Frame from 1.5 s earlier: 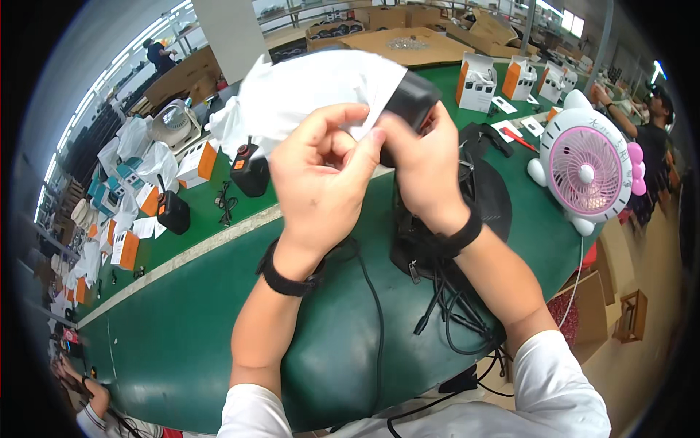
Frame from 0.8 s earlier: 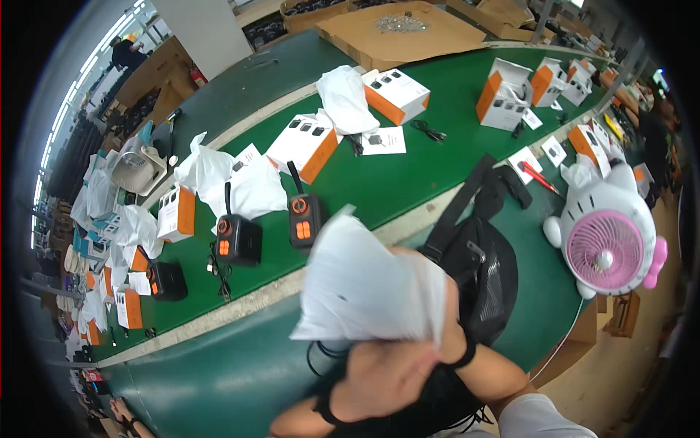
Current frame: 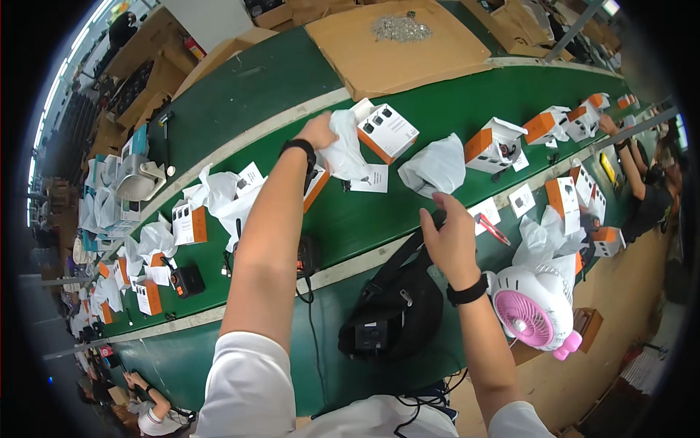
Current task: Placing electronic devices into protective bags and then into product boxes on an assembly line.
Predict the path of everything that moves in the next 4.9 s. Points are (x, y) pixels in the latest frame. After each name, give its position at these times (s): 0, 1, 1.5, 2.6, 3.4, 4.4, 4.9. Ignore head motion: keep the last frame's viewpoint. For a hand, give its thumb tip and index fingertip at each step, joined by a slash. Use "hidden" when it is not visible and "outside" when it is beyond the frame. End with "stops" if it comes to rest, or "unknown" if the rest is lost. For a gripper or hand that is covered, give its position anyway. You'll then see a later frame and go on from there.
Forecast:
black speaker device: (307, 255) (376, 240) (359, 303) (426, 212) hidden hidden (355, 264)
white protective bag: (345, 148) (248, 278) (276, 292) (369, 193) (486, 220) (339, 280) (336, 254)
white and orange product box: (386, 131) (386, 131) (386, 131) (386, 131) (426, 120) (353, 243) (341, 237)
left hand: (337, 124)/(333, 112) (244, 281)/(238, 272) (325, 291)/(325, 299) (409, 237)/(426, 236) (416, 107)/(405, 100) (331, 268)/(333, 241) (335, 282)/(315, 259)
right hand: (427, 208)/(438, 194) (391, 246)/(390, 225) (356, 321)/(363, 275) (414, 215)/(415, 184) (499, 231)/(497, 222) (345, 300)/(337, 252) (352, 268)/(349, 241)

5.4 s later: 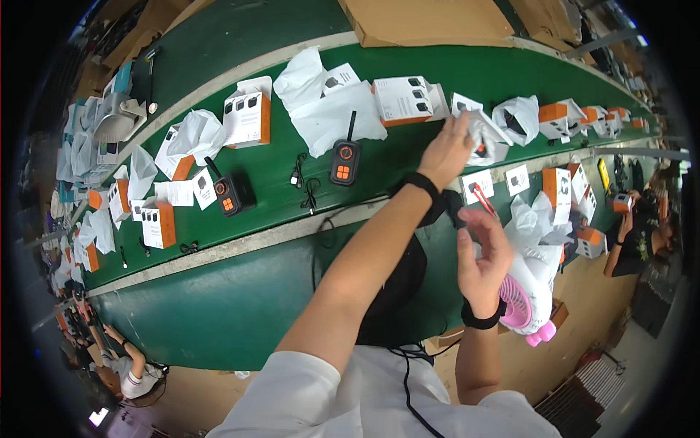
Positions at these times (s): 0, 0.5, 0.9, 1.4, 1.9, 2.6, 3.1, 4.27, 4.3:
black speaker device: (479, 146) (517, 133) (517, 133) (517, 133) (517, 133) (517, 133) (517, 133) hidden hidden
white protective bag: (487, 140) (523, 129) (523, 129) (523, 129) (523, 129) (523, 129) (523, 129) hidden hidden
white and orange product box: (481, 137) (496, 130) stops
black speaker device: (345, 163) (348, 153) (424, 233) (416, 258) (437, 234) hidden hidden hidden hidden
white protective bag: (339, 118) (338, 126) (316, 175) (347, 200) (351, 211) (469, 230) (468, 266) (503, 123) (503, 123)
white and orange product box: (405, 100) (405, 100) (405, 100) (405, 100) (405, 100) (405, 100) (437, 131) (476, 127) (476, 127)
left hand: (466, 142)/(464, 139) (325, 150)/(324, 148) (313, 180)/(309, 172) (348, 219)/(342, 230) (392, 290)/(381, 292) (481, 66)/(461, 61) (439, 97)/(425, 97) (359, 101)/(349, 95) (326, 94)/(318, 91)
right hand: (466, 229)/(473, 212) (330, 172)/(360, 139) (432, 241)/(434, 223) (413, 271)/(427, 226) (392, 249)/(423, 196) (437, 236)/(472, 211) (436, 295)/(472, 273) (396, 208)/(409, 188) (393, 191)/(409, 174)

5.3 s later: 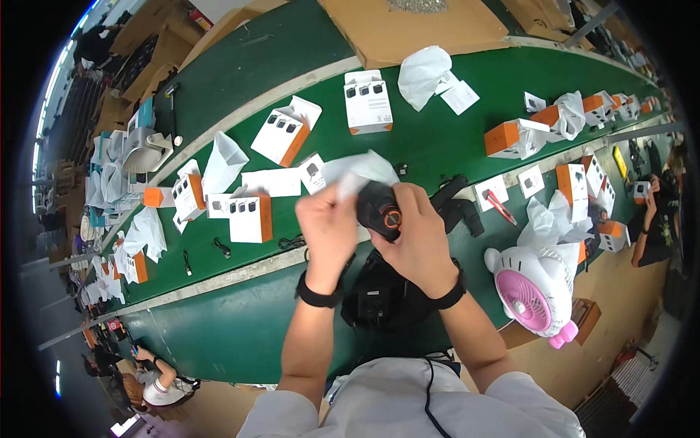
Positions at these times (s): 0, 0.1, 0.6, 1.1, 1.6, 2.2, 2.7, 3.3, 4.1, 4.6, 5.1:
black speaker device: (380, 210) (394, 206) hidden hidden hidden (399, 174) (412, 166) hidden hidden hidden hidden
white protective bag: (359, 172) (349, 183) (406, 163) (478, 216) (368, 177) (396, 177) (412, 156) stops
white and orange product box: (367, 104) (367, 104) (367, 104) (379, 123) (384, 141) (391, 163) (404, 167) stops
white and orange product box: (281, 136) (281, 136) (281, 136) (281, 136) (281, 136) (281, 136) (281, 136) (290, 125) (265, 331) (229, 354) (229, 339)
white and orange product box: (250, 217) (250, 217) (250, 217) (250, 217) (250, 217) (250, 217) (252, 203) (237, 230) (240, 334) (226, 331) (203, 350)
left hand: (350, 187)/(356, 195) (376, 205)/(377, 193) (421, 226)/(427, 212) (370, 128)/(368, 120) (364, 195)/(365, 183) (384, 186)/(382, 170) (274, 211)/(229, 195) (256, 242)/(212, 227) (235, 344)/(226, 329) (243, 346)/(219, 337) (257, 344)/(230, 327)
right hand: (376, 228)/(394, 184) (383, 222)/(392, 178) (414, 179)/(437, 158) (476, 249)/(497, 225) (374, 196)/(379, 166) (417, 210)/(424, 187) (380, 239)/(381, 223) (293, 145)/(305, 101) (294, 349)/(274, 319) (267, 371)/(242, 347) (260, 299)/(268, 274)

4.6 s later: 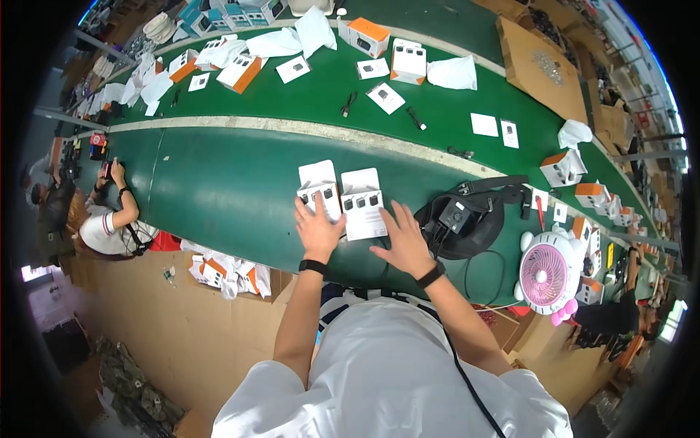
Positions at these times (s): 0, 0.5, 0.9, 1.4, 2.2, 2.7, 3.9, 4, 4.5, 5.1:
white and orange product box: (363, 209) (355, 200) (301, 200) (293, 200) (292, 192) (229, 204) stops
white and orange product box: (319, 195) (201, 203) stops
white and orange product box: (408, 61) (408, 61) (408, 61) (409, 63) (312, 177) (311, 214) (290, 228) (289, 227) (266, 213) (264, 218)
white protective bag: (453, 73) (453, 73) (453, 74) (425, 53) (300, 198) (296, 174) (248, 196) stops
white and orange product box: (367, 37) (367, 37) (367, 37) (367, 37) (367, 37) (367, 37) (380, 55) (379, 57) (295, 203) (280, 217)
left hand: (343, 218)/(315, 194) (372, 222)/(358, 188) (315, 206)/(308, 173) (306, 203)/(298, 176) (292, 217)/(280, 187) (321, 247)/(310, 209) (292, 246)/(287, 216) (289, 244)/(285, 214) (261, 229)/(262, 194) (258, 238)/(255, 202)
right hand: (377, 253)/(381, 211) (462, 173)/(478, 162) (455, 78)/(477, 70) (430, 60)/(447, 55) (320, 206)/(333, 184) (325, 173)/(319, 165) (388, 70)/(402, 51) (387, 78)/(398, 56) (309, 244)/(314, 210) (293, 237)/(312, 209)

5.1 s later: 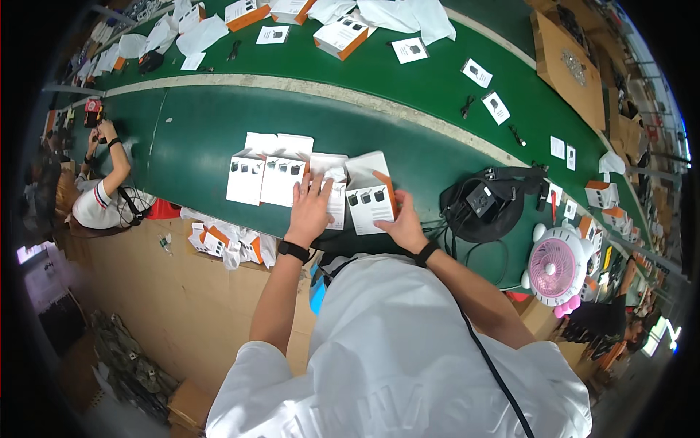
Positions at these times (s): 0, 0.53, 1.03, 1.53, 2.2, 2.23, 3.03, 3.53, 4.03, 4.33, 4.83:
white and orange product box: (330, 197) (326, 195) (324, 188) (239, 178) stops
white and orange product box: (370, 201) (479, 249) (365, 202) (331, 195) (295, 115) stops
white and orange product box: (341, 37) (341, 37) (341, 37) (341, 37) (341, 37) (341, 37) (393, 121) (376, 204) (346, 209) (365, 209) (392, 209)
white protective bag: (433, 19) (433, 19) (433, 19) (433, 19) (468, 26) (471, 27) (388, 85) (390, 166) (369, 207) (384, 212) (404, 209)
white protective bag: (388, 13) (388, 13) (388, 13) (388, 13) (429, 26) (432, 25) (358, 86) (356, 148) (331, 136) (380, 135) (376, 149)
left hand: (327, 220)/(328, 180) (325, 216)/(326, 179) (335, 214)/(338, 183) (328, 229)/(335, 194) (350, 80)/(329, 45) (356, 62)/(333, 25) (395, 147)/(374, 104) (377, 222)/(358, 182) (354, 233)/(347, 195) (370, 242)/(392, 210) (390, 242)/(383, 201)
right hand: (375, 222)/(395, 193) (445, 242)/(453, 198) (371, 209)/(380, 211) (446, 54)/(474, 49) (461, 50)/(465, 48) (465, 52)/(469, 49) (391, 106)/(394, 118) (384, 173)/(388, 192) (374, 219)/(382, 202) (385, 234)/(377, 236) (394, 227)/(407, 200)

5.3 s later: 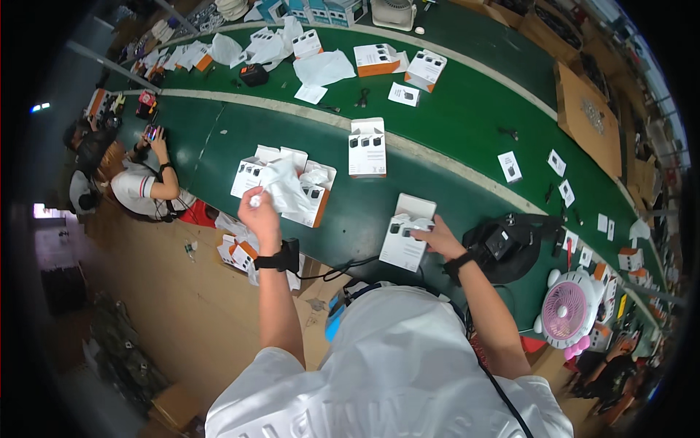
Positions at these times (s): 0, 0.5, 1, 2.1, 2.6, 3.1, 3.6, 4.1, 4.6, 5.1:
white and orange product box: (367, 151) (346, 165) (342, 212) (333, 214) (306, 186) stops
white and orange product box: (406, 239) (401, 225) stops
white protective bag: (412, 222) (407, 217) (401, 213) (401, 213) (401, 213) hidden hidden hidden hidden hidden
white protective bag: (282, 185) (274, 232) (355, 186) (344, 212) (344, 164) (344, 164) hidden hidden hidden hidden
white and orange product box: (425, 69) (425, 69) (425, 69) (425, 69) (425, 69) (429, 75) (448, 144) (390, 168) (370, 135) (330, 150)
white and orange product box: (376, 59) (376, 59) (376, 59) (376, 59) (376, 59) (394, 64) (359, 141) (265, 180) (282, 212) (261, 202)
left hand: (264, 193)/(261, 189) (255, 240)/(254, 233) (343, 191)/(350, 183) (342, 195)/(338, 200) (345, 71)/(333, 65) (385, 89)/(388, 58) (358, 175)/(348, 136) (288, 197)/(248, 190) (308, 228)/(269, 212) (285, 218)/(249, 205)
right hand: (412, 229)/(427, 212) (352, 185)/(352, 154) (347, 230)/(349, 193) (339, 228)/(343, 195) (439, 84)/(464, 88) (420, 105)/(448, 82) (442, 171)/(473, 159) (388, 189)/(418, 165) (372, 146)/(403, 137) (335, 172)/(355, 141)

